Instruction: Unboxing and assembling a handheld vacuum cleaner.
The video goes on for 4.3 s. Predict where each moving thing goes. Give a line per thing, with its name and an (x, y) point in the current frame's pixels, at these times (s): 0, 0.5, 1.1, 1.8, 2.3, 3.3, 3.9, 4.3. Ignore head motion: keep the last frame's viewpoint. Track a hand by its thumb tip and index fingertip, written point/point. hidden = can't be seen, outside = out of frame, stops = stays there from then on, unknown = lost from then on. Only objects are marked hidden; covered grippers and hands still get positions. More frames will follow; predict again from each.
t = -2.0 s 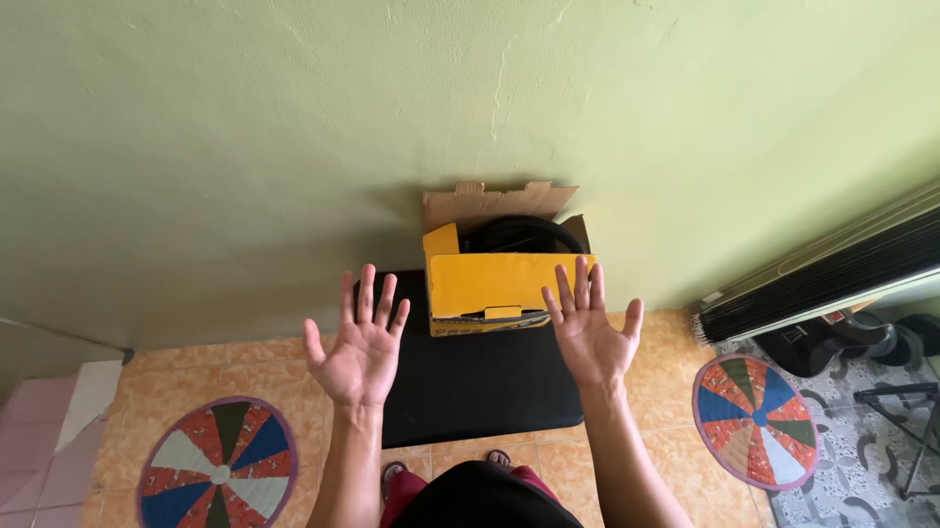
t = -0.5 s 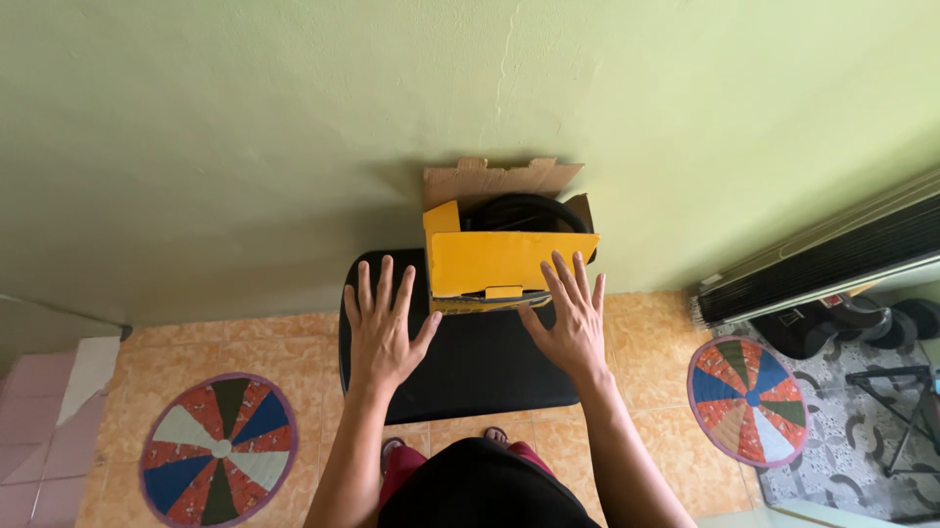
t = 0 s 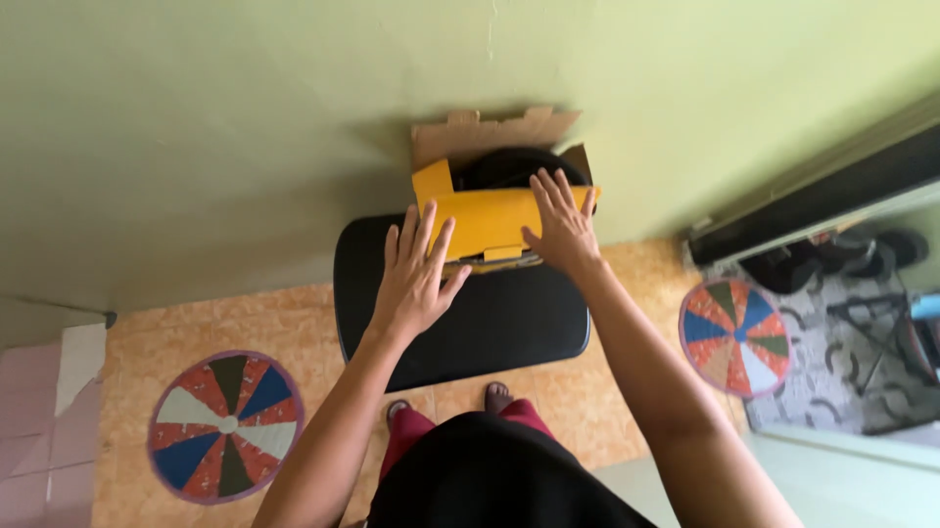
yellow cardboard box: (499, 205) (503, 227) (515, 222) (507, 214) (515, 217) stops
small black nozzle attachments: hidden (506, 224) (506, 224) (506, 224) (506, 224) (512, 208) (403, 300) (406, 303)
left hand: (467, 268)/(446, 217) (460, 246)/(442, 216) (461, 248)/(435, 221) (414, 229)/(412, 209) (451, 244)/(443, 224) (497, 196)/(483, 191) (402, 273)/(393, 267) (421, 307)/(424, 296)
right hand: (521, 231)/(536, 177) (522, 320)/(521, 303) (542, 309)/(546, 282) (588, 219)/(602, 196) (592, 213)/(601, 211) (586, 261)/(611, 226) (509, 303)/(501, 306) (531, 299)/(526, 302)

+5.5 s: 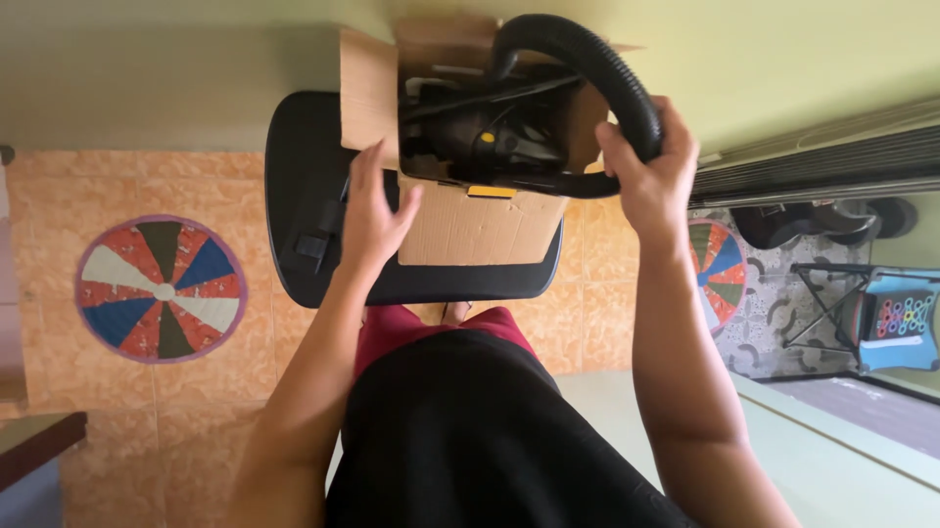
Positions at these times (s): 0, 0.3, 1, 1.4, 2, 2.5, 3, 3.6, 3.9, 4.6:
black flexible hose: (632, 106) (757, 116) (437, 300) (368, 432) (346, 355) (360, 310) (357, 284) (374, 277) stops
left hand: (418, 186)/(383, 136) (470, 191)/(446, 133) (428, 191)/(470, 212) (413, 295)/(434, 232) (308, 231)/(287, 195) (356, 175)/(335, 161) (363, 187)/(326, 152) (360, 123)/(336, 101) (413, 75)/(407, 50) (460, 96)/(463, 29)
right hand: (601, 125)/(616, 116) (709, 173)/(711, 155) (488, 373)/(489, 334) (429, 482)/(422, 439) (367, 283)/(369, 278) (392, 257)/(408, 254) (502, 122)/(498, 123) (529, 24)/(537, 12) (500, 67)/(507, 44) (519, 115)/(522, 80)

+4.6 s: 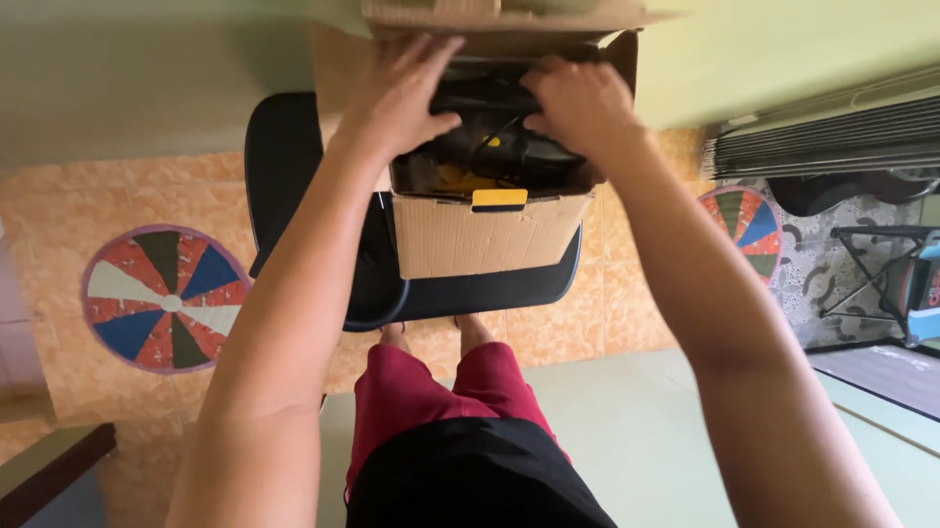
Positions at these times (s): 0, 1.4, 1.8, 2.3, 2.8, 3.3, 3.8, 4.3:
yellow cardboard box: (493, 147) (483, 177) stops
grey handheld vacuum with cord: (492, 135) (484, 114) (666, 122) (930, 250) (719, 310) (555, 263) (210, 399) (253, 293)
black extension tube: (485, 76) (446, 50) (429, 90) (385, 193) (398, 205) stops
left hand: (456, 111)/(455, 31) (385, 98)/outside (393, 130)/(402, 83) (446, 168)/(447, 148) (651, 391)/(661, 285) (567, 400)/(524, 273) outside/(182, 403) (302, 413)/(281, 289)
right hand: (530, 127)/(531, 83) (508, 147)/(535, 78) (689, 201)/(743, 100) outside (834, 374)/(762, 323) (702, 322)/(695, 267) outside/(744, 38) (610, 128)/(594, 94)

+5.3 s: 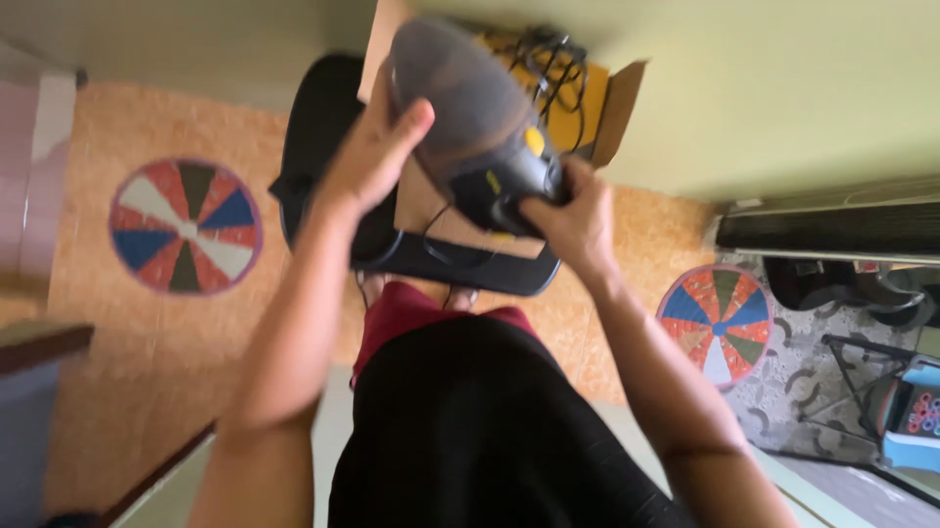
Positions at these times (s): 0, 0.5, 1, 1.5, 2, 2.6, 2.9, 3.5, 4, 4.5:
black flexible hose: (374, 261) (374, 261) (355, 263) (371, 290) (334, 255) (355, 288) (401, 308) (390, 310) (407, 446) hidden
grey handheld vacuum with cord: (477, 132) (551, 127) (564, 146) (565, 154) (608, 165) (602, 160) (611, 157) (618, 134) outside (639, 78)
left hand: (417, 94)/(401, 32) (327, 187)/(312, 179) (364, 169)/(356, 142) (384, 174)/(387, 188) (362, 183)/(392, 156) (319, 198)/(318, 186) (490, 347)/(525, 307) (560, 433)/(622, 349) (572, 369)/(661, 161) unknown
right hand: (527, 201)/(538, 176) (576, 187)/(591, 185) (579, 204)/(594, 209) (583, 215)/(598, 220) (650, 219)/(651, 185) (640, 214)/(650, 205) (651, 205)/(655, 199) (656, 193)/(667, 186) (648, 142)/(656, 135) (693, 129)/(695, 112)

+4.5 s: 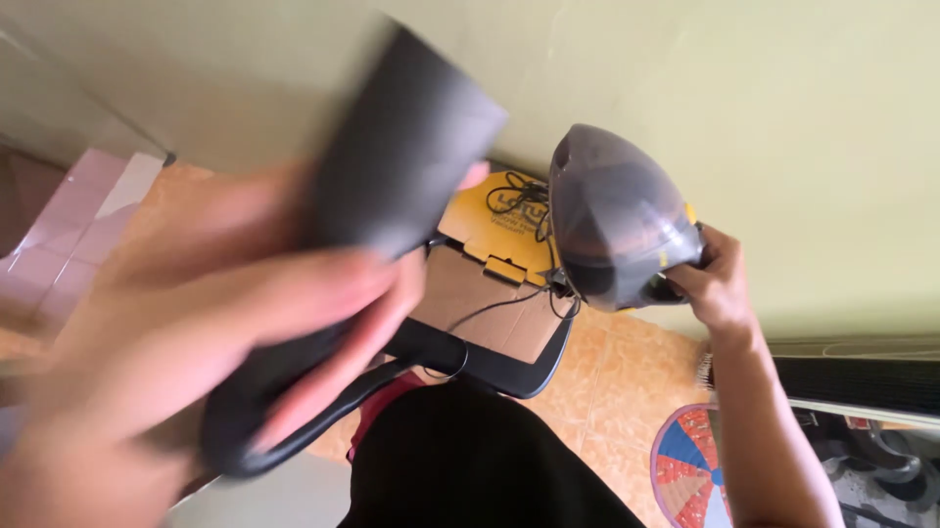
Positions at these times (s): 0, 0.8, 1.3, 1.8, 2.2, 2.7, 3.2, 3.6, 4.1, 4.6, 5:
black flexible hose: (250, 455) (255, 148) (373, 84) (270, 11) (285, 49) (315, 42) (321, 15) outside outside outside outside
grey handheld vacuum with cord: (624, 220) (608, 219) (536, 229) (530, 240) (523, 247) (506, 246) (497, 243) (493, 254) (443, 212) (444, 218) (413, 193)
left hand: (368, 274)/(444, 195) (372, 142)/(423, 91) (356, 104)/(397, 51) (382, 59)/(414, 66) (385, 84)/(401, 93) (399, 92)/(394, 103) (412, 79)/(420, 85) outside/(400, 13) outside/(377, 29) (411, 21)/(392, 47) (378, 26)/(358, 50)
right hand: (666, 261)/(667, 248) (646, 255)/(640, 231) (572, 260)/(568, 228) (579, 277)/(591, 243) (570, 281)/(574, 250) (558, 290)/(562, 264) (546, 282)/(549, 247) (520, 300)/(528, 278) (437, 273)/(499, 217) (440, 268)/(501, 222) (409, 258)/(478, 203)

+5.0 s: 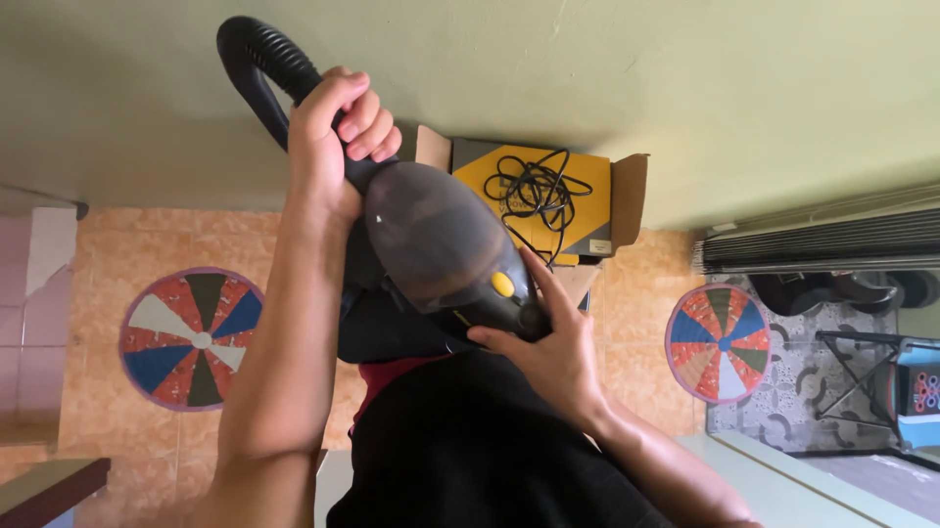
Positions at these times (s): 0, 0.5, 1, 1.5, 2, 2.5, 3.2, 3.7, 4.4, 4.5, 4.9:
black flexible hose: (245, 40) (245, 70) (264, 78) (261, 73) (272, 69) (256, 91) (387, 108) (422, 139) (379, 196) (377, 197) (364, 195)
grey handheld vacuum with cord: (452, 257) (442, 246) (443, 253) (440, 254) (450, 247) (439, 256) (626, 206) (593, 209) (523, 224) (522, 224) (512, 222)
black extension tube: hidden hidden hidden hidden hidden hidden (443, 240) (421, 248) (275, 311) (278, 314) (331, 303)
left hand: (355, 75)/(337, 111) (300, 58)/(315, 93) (341, 86)/(322, 112) (336, 86)/(322, 105) (340, 83)/(337, 81) (327, 107)/(331, 92) (458, 241)/(442, 230) (407, 258)/(398, 260) (229, 285)/(234, 270) (246, 278)/(239, 272) (287, 253)/(299, 247)
right hand: (477, 335)/(527, 246) (467, 316)/(515, 230) (462, 317)/(514, 231) (459, 313)/(506, 227) (471, 298)/(513, 214) (460, 307)/(502, 220) (691, 249)/(698, 176) (657, 188)/(643, 169) (568, 208)/(567, 196) (569, 211)/(569, 201) (548, 202)/(555, 193)

